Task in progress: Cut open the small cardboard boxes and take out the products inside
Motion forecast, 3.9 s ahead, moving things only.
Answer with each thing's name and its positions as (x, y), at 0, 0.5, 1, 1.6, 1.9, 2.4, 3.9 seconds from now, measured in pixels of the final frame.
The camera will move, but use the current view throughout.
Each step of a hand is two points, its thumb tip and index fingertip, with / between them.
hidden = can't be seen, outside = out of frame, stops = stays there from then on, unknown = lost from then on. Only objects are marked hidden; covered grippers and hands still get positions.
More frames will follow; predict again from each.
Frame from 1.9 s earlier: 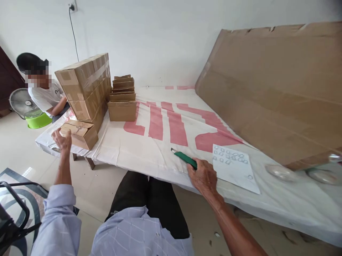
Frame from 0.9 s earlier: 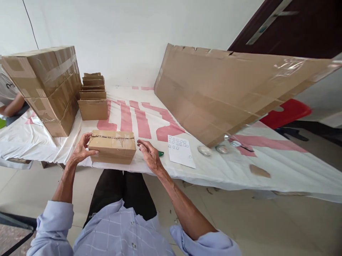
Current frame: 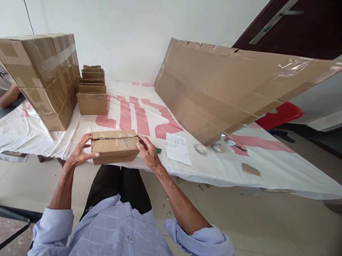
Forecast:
small cardboard box: (115, 146) (114, 146) (115, 146) (117, 148) (120, 144) (113, 143) (106, 137)
small white sticker: hidden hidden hidden hidden (104, 145) (116, 140) (202, 144)
left hand: (99, 154)/(96, 140) (99, 152)/(97, 133) (101, 157)/(96, 132) (104, 167)/(95, 138) (109, 164)/(97, 136) (118, 161)/(108, 133) (100, 157)/(93, 135)
right hand: (136, 142)/(134, 136) (136, 143)/(134, 138) (136, 144)/(134, 137) (139, 143)/(138, 138) (146, 140)/(145, 138) (117, 141)/(114, 142) (202, 145)/(200, 147)

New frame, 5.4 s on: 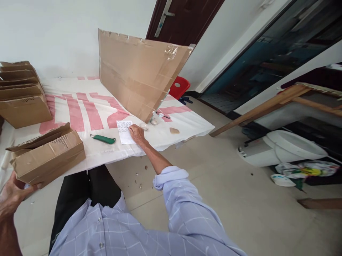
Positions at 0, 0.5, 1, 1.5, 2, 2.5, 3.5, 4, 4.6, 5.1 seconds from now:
small cardboard box: (48, 156) (48, 156) (48, 158) (54, 162) (52, 169) (53, 171) (58, 173) (63, 170) (58, 160) (58, 160)
purple tissue pack: hidden hidden hidden hidden (35, 176) (35, 176) (42, 172) (45, 170) (27, 143) outside
small white sticker: (129, 129) (129, 130) (128, 131) (127, 133) (125, 136) stops
left hand: (47, 180)/(35, 165) (48, 179)/(35, 165) (42, 182)/(24, 159) (42, 180)/(27, 158) (44, 189)/(29, 158) (45, 190)/(30, 160) (51, 195)/(36, 160) (50, 189)/(33, 156) (24, 169)/(3, 136) outside
right hand: (130, 129)/(128, 131) (130, 131)/(128, 134) (130, 132)/(127, 133) (117, 135)/(112, 133) (75, 164)/(69, 159) (63, 172)/(64, 175) unknown

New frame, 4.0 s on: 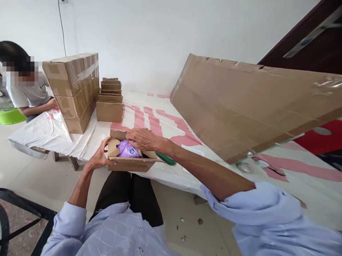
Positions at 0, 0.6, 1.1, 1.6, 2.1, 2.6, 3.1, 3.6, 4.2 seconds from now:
small cardboard box: (132, 156) (131, 147) stops
purple tissue pack: (128, 149) (140, 125) (129, 98) (126, 106) (128, 114) (133, 104) (140, 85) (118, 104) (110, 128)
left hand: (117, 165)/(112, 136) (114, 142)/(110, 117) (121, 103)/(118, 94) (119, 105)/(121, 101) (120, 111)/(121, 112) (122, 103)/(124, 102) (127, 85)/(130, 81) (114, 112)/(109, 96) (103, 138)/(101, 130)
right hand: (130, 140)/(130, 144) (144, 116)/(148, 118) (144, 99)/(134, 98) (134, 103)/(130, 108) (134, 111)/(131, 117) (141, 102)/(137, 110) (154, 84)/(145, 85) (141, 126)/(141, 117) (143, 134)/(140, 136)

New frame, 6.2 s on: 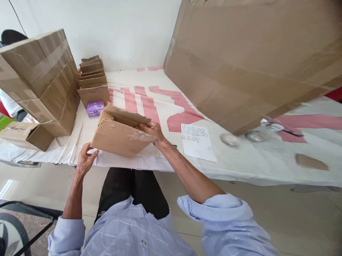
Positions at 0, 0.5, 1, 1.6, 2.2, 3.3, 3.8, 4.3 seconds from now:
small cardboard box: (121, 132) (108, 134) (107, 134) (108, 133) (114, 133) hidden hidden (118, 131)
left hand: (98, 150)/(95, 144) (105, 150)/(102, 152) (100, 133)/(93, 119) (95, 136)/(95, 123) (111, 133)/(108, 120) unknown
right hand: (136, 123)/(136, 126) (125, 123)/(127, 126) (119, 117)/(123, 120) (124, 113)/(127, 116) (125, 111)/(129, 114) (238, 124)/(232, 127) (230, 129)/(224, 129) (233, 130)/(222, 132)

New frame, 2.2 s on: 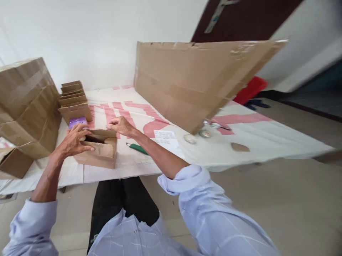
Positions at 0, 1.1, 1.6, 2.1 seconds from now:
right hand: (105, 127)/(109, 130) (192, 128)/(189, 131) (188, 133)/(185, 134) (189, 133)/(183, 136)

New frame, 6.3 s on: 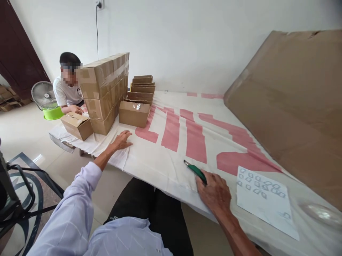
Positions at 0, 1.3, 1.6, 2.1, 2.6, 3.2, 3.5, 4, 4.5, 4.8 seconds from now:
small cardboard box: (77, 126) hidden (78, 124) (83, 128) (127, 144) (143, 148) (156, 152) stops
green utility knife: (196, 171) (196, 171) (197, 170) (197, 171) (197, 168) (197, 169) (217, 186) (217, 186) hidden hidden
right hand: (198, 177)/(197, 171) (199, 177)/(199, 170) (199, 177)/(197, 171) (199, 176)/(196, 172) (199, 174)/(197, 167) (190, 165)/(190, 159) (187, 157)/(184, 152) (194, 149)/(191, 142) (157, 145)/(153, 147) (157, 145)/(154, 148)

